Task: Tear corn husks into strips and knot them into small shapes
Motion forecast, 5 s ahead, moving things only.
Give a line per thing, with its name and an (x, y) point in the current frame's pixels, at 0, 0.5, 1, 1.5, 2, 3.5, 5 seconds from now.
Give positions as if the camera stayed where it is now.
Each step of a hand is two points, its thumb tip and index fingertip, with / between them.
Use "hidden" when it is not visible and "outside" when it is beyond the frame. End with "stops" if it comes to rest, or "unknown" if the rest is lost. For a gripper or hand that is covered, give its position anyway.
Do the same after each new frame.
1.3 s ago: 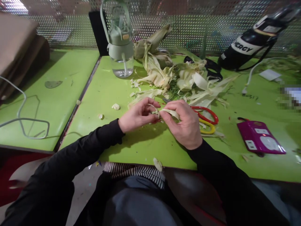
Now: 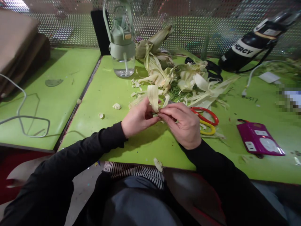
knotted corn husk strips: (156, 108) (160, 116) (162, 117) (158, 115) (161, 116) (163, 112) (170, 115)
left hand: (161, 119)/(160, 104) (164, 119)/(158, 114) (163, 114)/(156, 111) (161, 109)/(158, 112) (159, 117)/(161, 112) (162, 115)/(156, 112) (167, 124)/(159, 114)
right hand: (160, 113)/(157, 112) (164, 107)/(159, 110) (172, 107)/(161, 110) (162, 115)/(157, 115) (166, 115)/(165, 118) (167, 110)/(166, 110) (180, 100)/(174, 108)

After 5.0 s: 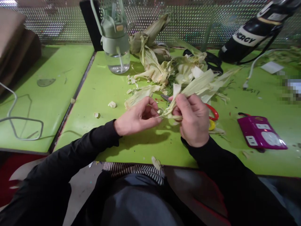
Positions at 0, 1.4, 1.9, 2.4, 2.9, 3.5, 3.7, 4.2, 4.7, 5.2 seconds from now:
knotted corn husk strips: (167, 112) (151, 106) (152, 106) (155, 104) (157, 109) (162, 109) (162, 110) (159, 111) (159, 115) (165, 119)
left hand: (163, 120)/(156, 110) (161, 106)/(150, 121) (156, 107)/(165, 101) (160, 107)/(153, 120) (153, 101)/(155, 113) (157, 99)/(165, 108) (162, 114)/(162, 110) (158, 108)/(161, 112) unknown
right hand: (177, 95)/(171, 104) (155, 110)/(159, 112) (153, 113)/(155, 115) (154, 112)/(158, 112) (161, 104)/(164, 107) (178, 98)/(178, 100) (169, 101)/(169, 101) (164, 103)/(167, 103) (163, 105)/(165, 105) (169, 102)/(170, 104)

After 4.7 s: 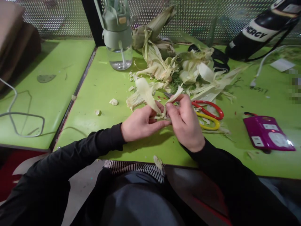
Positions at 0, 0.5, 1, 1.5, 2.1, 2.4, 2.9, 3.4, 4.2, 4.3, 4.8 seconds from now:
knotted corn husk strips: (163, 113) (169, 117) (168, 114) (159, 105) (155, 107) (160, 114) (165, 115) (166, 119) (159, 106) (158, 105) (159, 108)
right hand: (166, 103)/(168, 103) (173, 100)/(175, 102) (171, 99)/(169, 103) (164, 103)/(171, 104) (152, 102)/(151, 100) (155, 101)/(157, 103) (159, 98)/(161, 101) (157, 100)/(159, 102) (162, 100)/(164, 105) (162, 100)/(166, 104) (164, 98)/(168, 103)

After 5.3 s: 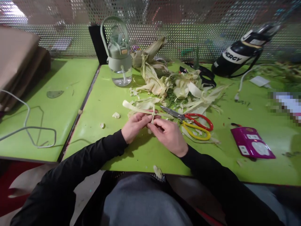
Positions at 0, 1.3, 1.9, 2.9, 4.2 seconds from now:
knotted corn husk strips: (152, 116) (156, 115) (156, 118) (159, 122) (162, 124)
left hand: (155, 115)/(157, 113) (157, 116)/(155, 115) (159, 122)/(156, 120) (161, 125)/(160, 124) (165, 131)/(162, 120)
right hand: (147, 123)/(154, 132) (157, 119)/(157, 120) (159, 120)/(159, 123) (165, 118)/(163, 120) (165, 115)/(169, 121)

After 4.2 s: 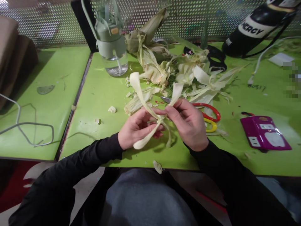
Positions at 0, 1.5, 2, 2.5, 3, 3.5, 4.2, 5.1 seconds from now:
knotted corn husk strips: (160, 118) (154, 113) (155, 121) (154, 114) (157, 110) (156, 113) stops
left hand: (164, 125)/(161, 114) (156, 115)/(154, 109) (158, 126)/(156, 124) (155, 118)/(145, 115) (155, 117)/(150, 111) (157, 116)/(152, 113) (155, 117)/(154, 113) (156, 115)/(155, 112)
right hand: (165, 107)/(169, 114) (160, 112)/(161, 114) (160, 113)/(162, 117) (164, 109)/(162, 108) (159, 112)/(157, 112) (158, 111)/(165, 110) (157, 118)/(159, 124) (158, 114)/(158, 114)

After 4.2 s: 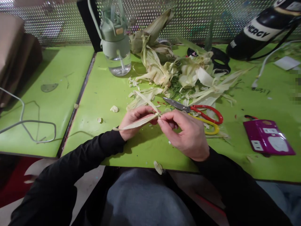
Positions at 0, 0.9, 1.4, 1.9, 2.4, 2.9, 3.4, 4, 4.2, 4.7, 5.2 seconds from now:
left hand: (158, 118)/(157, 114) (158, 116)/(158, 113) (160, 117)/(156, 116) (159, 121)/(155, 117) (154, 111)/(148, 102) (154, 116)/(151, 119) (152, 117)/(149, 121) (153, 116)/(152, 112) (154, 116)/(155, 115) (155, 118)/(156, 113) (156, 118)/(157, 114)
right hand: (160, 119)/(161, 125) (161, 115)/(161, 115) (160, 117)/(161, 121) (161, 115)/(162, 120) (160, 114)/(161, 115) (157, 115)/(158, 116) (157, 116)/(159, 119) (156, 113)/(159, 116) (157, 112)/(161, 112) (156, 119)/(162, 127) (156, 121)/(168, 133)

